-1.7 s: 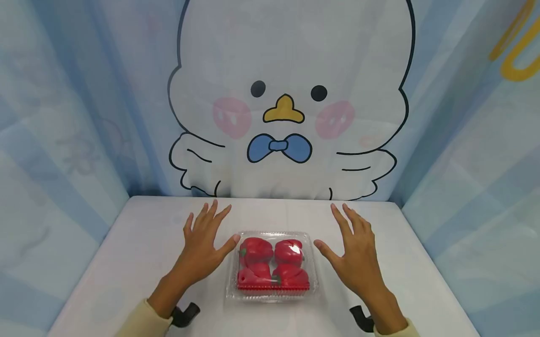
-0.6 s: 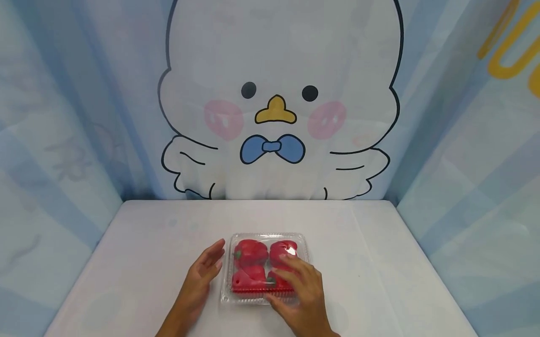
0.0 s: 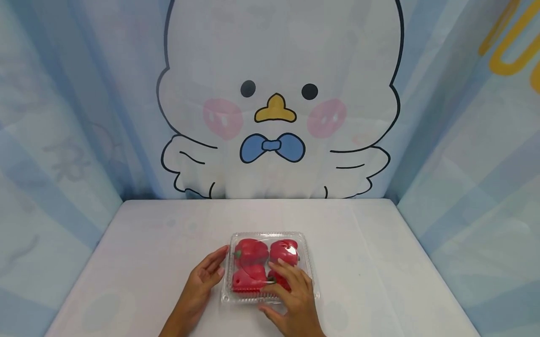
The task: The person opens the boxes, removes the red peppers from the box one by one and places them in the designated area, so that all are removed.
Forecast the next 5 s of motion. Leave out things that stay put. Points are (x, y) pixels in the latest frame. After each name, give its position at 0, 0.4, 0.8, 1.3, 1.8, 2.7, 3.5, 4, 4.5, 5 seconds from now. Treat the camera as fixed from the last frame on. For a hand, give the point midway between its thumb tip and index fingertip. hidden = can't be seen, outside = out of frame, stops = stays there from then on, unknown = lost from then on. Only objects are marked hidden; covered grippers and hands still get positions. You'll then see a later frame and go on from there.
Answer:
clear plastic box lid: (267, 265) (267, 265) (268, 265) (268, 263) (267, 260) (266, 254) (268, 249) (268, 244) (269, 240) (270, 237)
left hand: (229, 255) (230, 257) (230, 258) (230, 257) (227, 255) (228, 256) (231, 262) (233, 264) stops
right hand: (261, 297) (263, 300) (264, 300) (265, 299) (265, 294) (264, 285) (267, 273) (268, 266) (271, 262) (273, 255)

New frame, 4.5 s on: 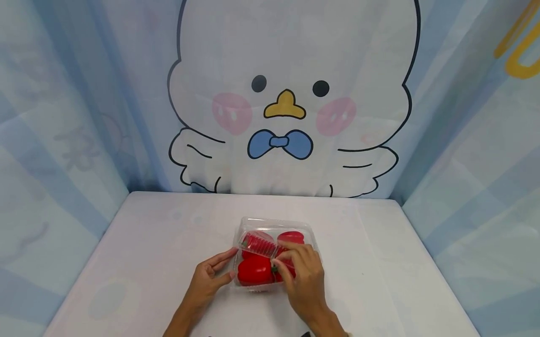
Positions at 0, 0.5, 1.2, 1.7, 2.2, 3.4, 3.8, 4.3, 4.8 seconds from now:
clear plastic box lid: (275, 237) (276, 234) (276, 220) (278, 212) (279, 208) (278, 198) (276, 198) (274, 208) (274, 211)
right hand: (277, 258) (280, 252) (289, 221) (310, 210) (320, 203) (314, 203) (310, 205) (307, 211) (308, 213)

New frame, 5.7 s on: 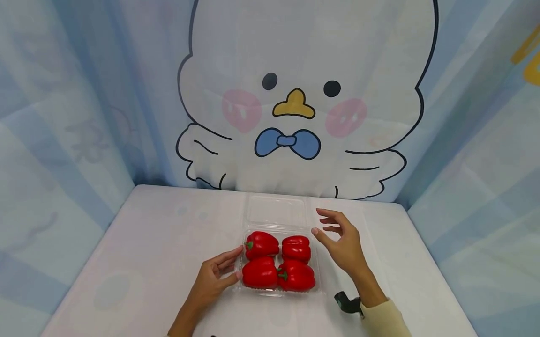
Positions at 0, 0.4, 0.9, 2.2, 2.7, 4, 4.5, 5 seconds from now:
red bell pepper: (297, 276) (297, 276) (297, 276) (295, 276) (295, 277) (317, 255) (336, 241) (341, 241)
right hand: (316, 219) (304, 241) (295, 264) (291, 273) (291, 274) (315, 249) (333, 237) (338, 236)

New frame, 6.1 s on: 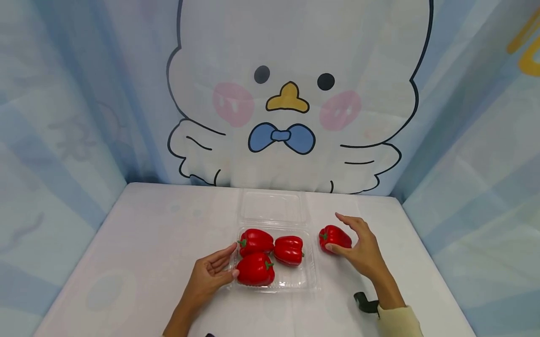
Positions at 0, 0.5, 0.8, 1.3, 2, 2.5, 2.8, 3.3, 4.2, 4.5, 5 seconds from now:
red bell pepper: (289, 250) (289, 250) (289, 250) (289, 250) (289, 250) (292, 250) (296, 248) (307, 245) (336, 256) (344, 265) (347, 271)
right hand: (332, 229) (311, 234) (296, 243) (288, 248) (288, 248) (290, 248) (295, 246) (307, 243) (336, 253) (344, 260) (347, 266)

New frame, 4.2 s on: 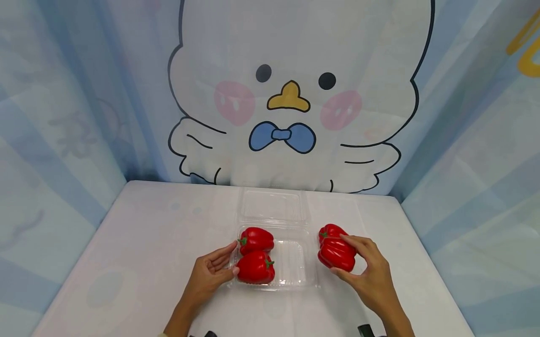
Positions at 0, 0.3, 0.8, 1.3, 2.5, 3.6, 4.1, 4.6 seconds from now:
red bell pepper: (337, 255) (345, 263) (347, 270) (347, 271) (342, 274) stops
right hand: (336, 251) (344, 258) (347, 265) (345, 266) (342, 257) (287, 260) (265, 262) (253, 262)

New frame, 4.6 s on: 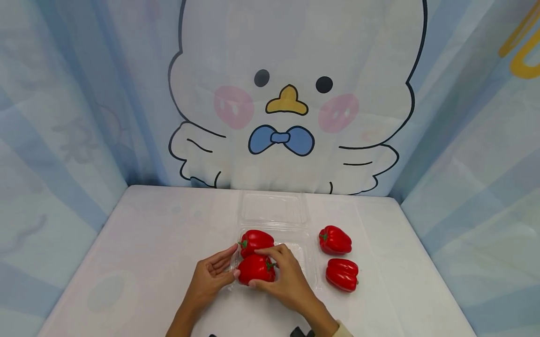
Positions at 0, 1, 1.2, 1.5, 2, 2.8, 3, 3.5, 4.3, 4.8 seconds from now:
red bell pepper: (256, 270) (262, 266) (264, 264) (268, 260) (282, 248) (309, 234) (317, 231) (336, 228) (361, 228) (370, 231)
right hand: (253, 264) (262, 259) (264, 258) (269, 254) (285, 245) (312, 231) (322, 228) (341, 224) (365, 222) (375, 224)

